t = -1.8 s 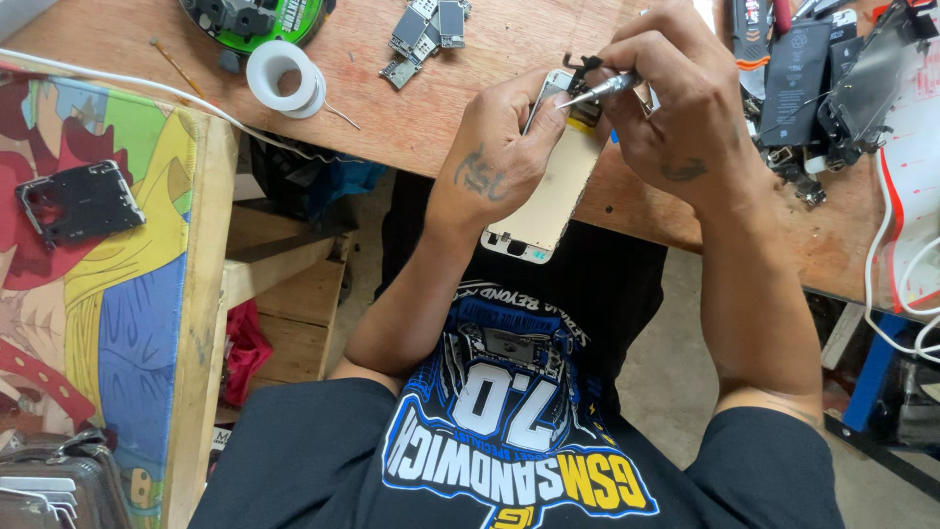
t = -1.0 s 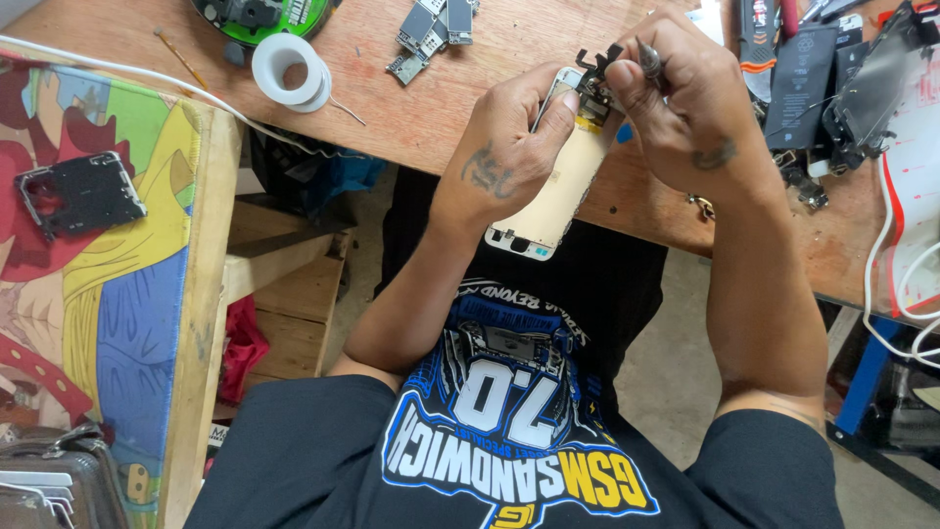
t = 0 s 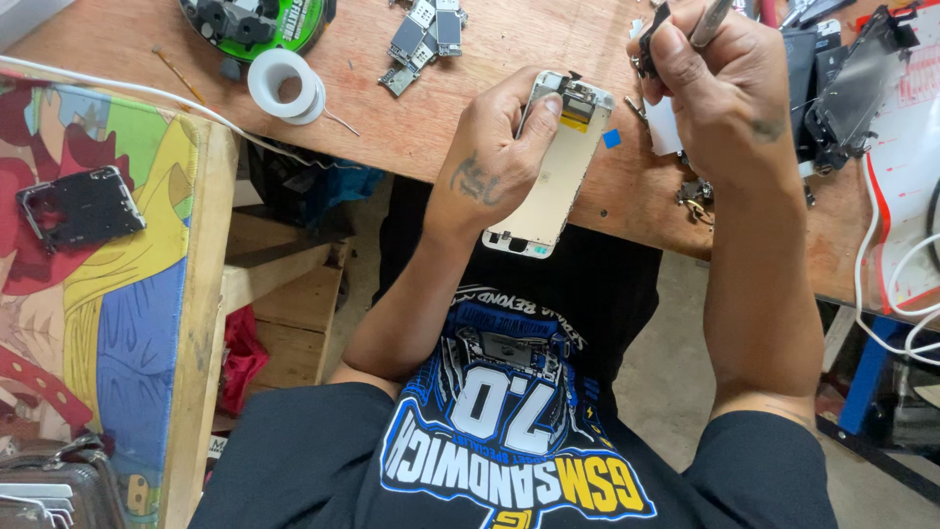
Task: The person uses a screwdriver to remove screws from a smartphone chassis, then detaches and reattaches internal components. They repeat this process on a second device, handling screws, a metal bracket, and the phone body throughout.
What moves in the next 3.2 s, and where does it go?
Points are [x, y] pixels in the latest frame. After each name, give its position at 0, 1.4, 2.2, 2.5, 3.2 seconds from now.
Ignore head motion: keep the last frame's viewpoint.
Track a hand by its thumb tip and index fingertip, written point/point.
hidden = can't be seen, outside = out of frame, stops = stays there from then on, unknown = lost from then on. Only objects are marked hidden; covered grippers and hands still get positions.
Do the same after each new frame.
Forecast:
white cracked phone screen assembly: [551, 166] [587, 170] [598, 162] [628, 163] [657, 151]
silver screwdriver with red cap: [711, 22] [776, 208] [693, 196] [683, 173] [731, 136]
left hand: [554, 100]/[577, 105] [551, 108]/[584, 68] [557, 118]/[587, 69] [624, 171]/[613, 74] [625, 137]/[604, 78]
right hand: [663, 39]/[643, 56] [749, 146]/[747, 135] [636, 143]/[663, 108] [626, 144]/[622, 123] [654, 138]/[626, 120]

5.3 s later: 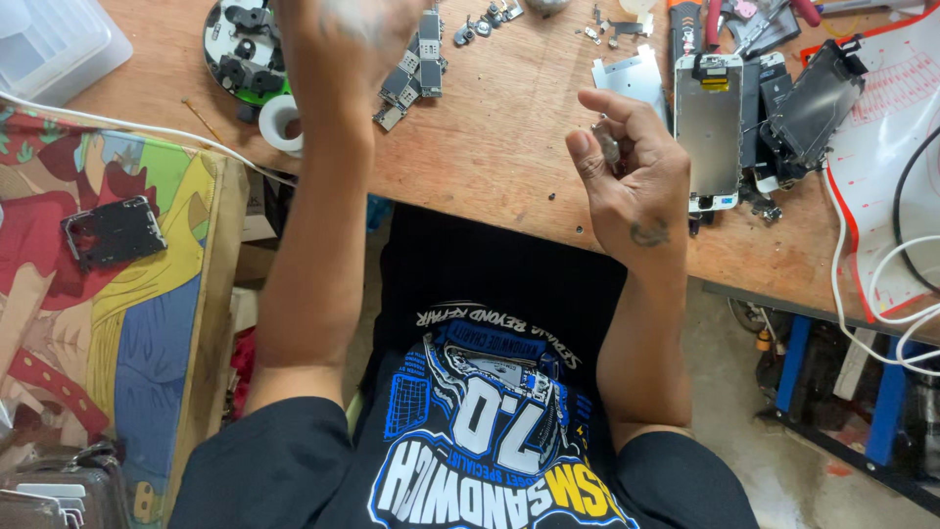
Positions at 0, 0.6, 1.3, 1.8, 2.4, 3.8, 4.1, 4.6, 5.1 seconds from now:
silver screwdriver with red cap: [608, 147] [646, 184] [670, 203] [666, 200] [592, 223] [644, 117] [633, 79] [553, 89] [540, 89]
smartphone with black screen: hidden [551, 134] [557, 145] [570, 151] [552, 165] [530, 171] [525, 169] [524, 164] [519, 162]
right hand: [574, 135]/[588, 96] [585, 152]/[627, 95] [615, 166]/[616, 136] [627, 150]/[627, 113] [577, 211]/[578, 199] [625, 135]/[636, 94] [589, 87]/[606, 56] [525, 102]/[589, 31] [515, 99]/[564, 36]

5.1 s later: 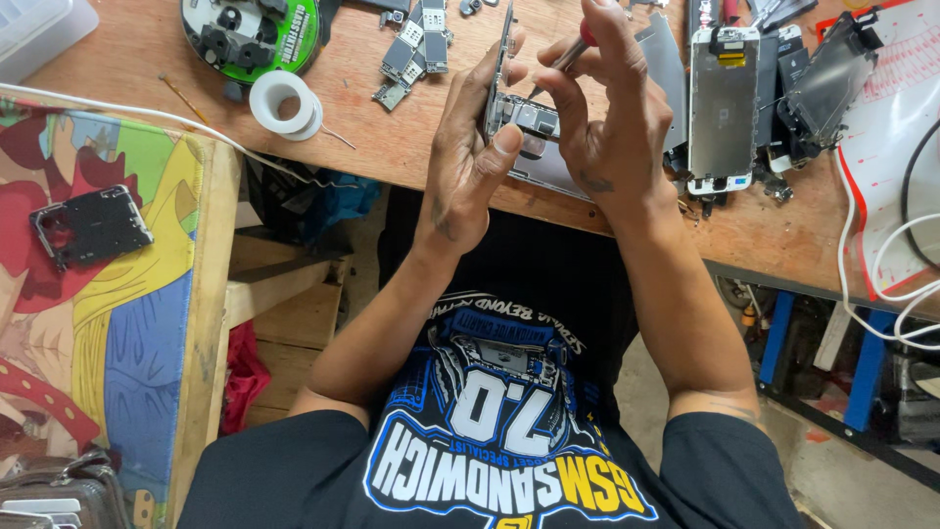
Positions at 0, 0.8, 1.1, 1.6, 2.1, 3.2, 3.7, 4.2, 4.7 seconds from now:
right hand: [535, 71]/outside [529, 74]/[580, 11] [533, 74]/[559, 15] [545, 89]/[571, 28] [564, 71]/[596, 8] [567, 64]/[617, 4] [556, 71]/[598, 10] [557, 69]/[602, 8] [543, 82]/[588, 12]

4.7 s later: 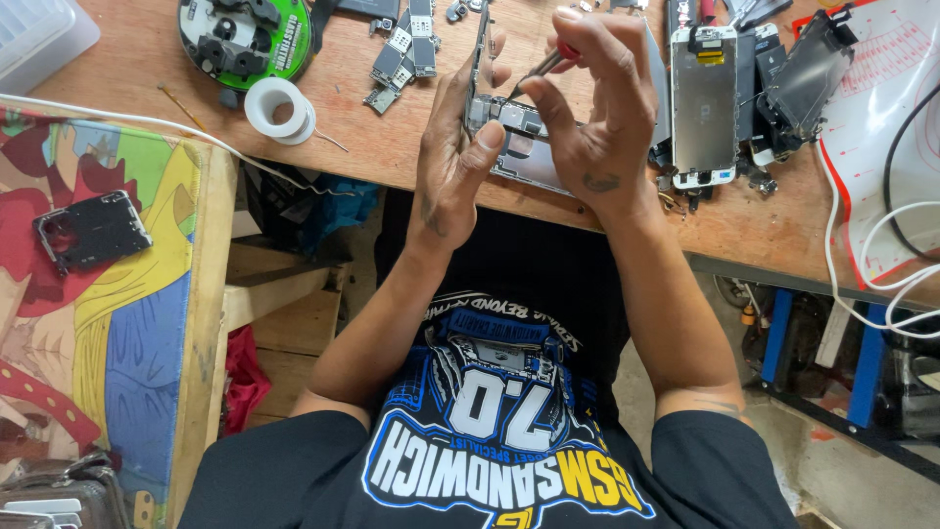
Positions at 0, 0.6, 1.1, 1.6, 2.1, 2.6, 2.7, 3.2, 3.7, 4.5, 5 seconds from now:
silver screwdriver with red cap: [545, 68] [555, 63] [557, 62] [559, 62] [553, 63] [548, 65] [549, 60] [584, 82] [532, 127] [496, 114] [520, 102]
right hand: [527, 87]/[565, 19] [542, 69]/[581, 10] [542, 69]/[581, 11] [544, 68]/[580, 11] [543, 69]/[574, 11] [526, 90]/[568, 15] [532, 73]/[573, 2] [558, 74]/[551, 38] [517, 128]/[517, 109] [523, 117]/[527, 91] [526, 107]/[526, 87]

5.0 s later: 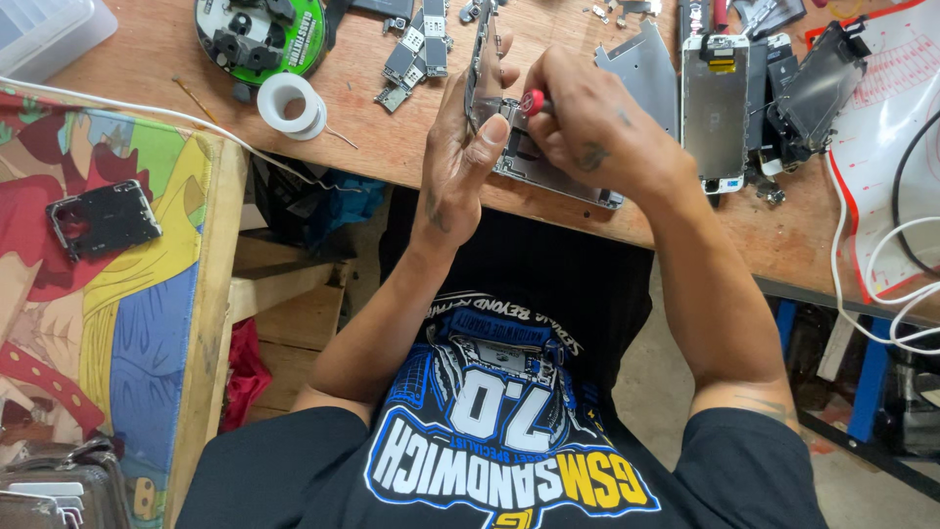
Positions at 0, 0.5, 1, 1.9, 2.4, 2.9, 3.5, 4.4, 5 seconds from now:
silver screwdriver with red cap: [536, 103] hidden hidden [580, 59] [577, 59] [567, 63] [558, 63] [560, 63] [569, 52]
smartphone with black screen: [533, 153] [550, 151] [543, 152] [561, 150] stops

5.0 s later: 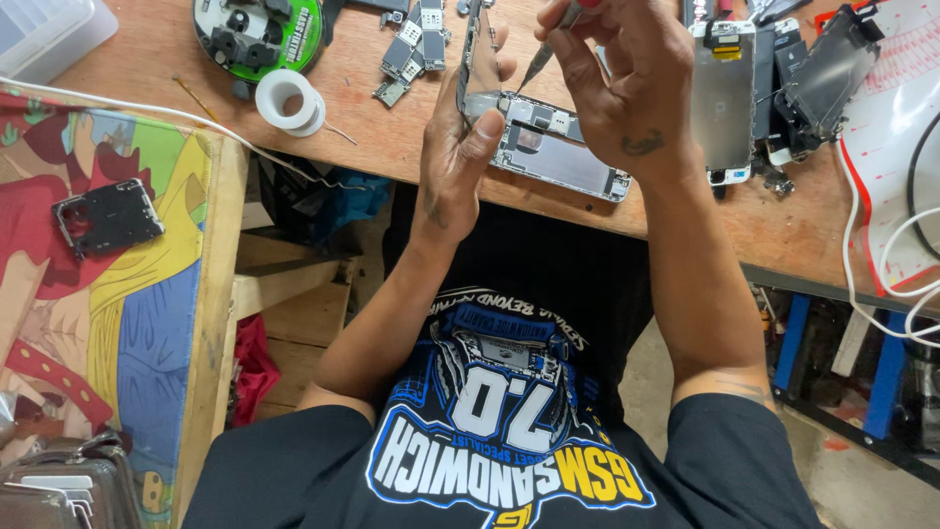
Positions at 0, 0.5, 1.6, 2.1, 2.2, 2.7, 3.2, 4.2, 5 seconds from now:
silver screwdriver with red cap: [551, 44] [582, 47] [551, 132] [531, 138] [544, 117] hidden hidden [584, 85] [571, 97]
smartphone with black screen: [546, 144] [547, 145] [529, 157] [515, 153] [525, 156] [543, 161] [535, 160] [549, 151] [545, 152]
right hand: [546, 35]/[562, 9] [570, 61]/[554, 46] [530, 135]/[523, 124] [526, 133]/[536, 114] [534, 108]/[544, 97] outside/[632, 6] outside/[647, 7] [535, 102]/[596, 23] [517, 114]/[577, 17]

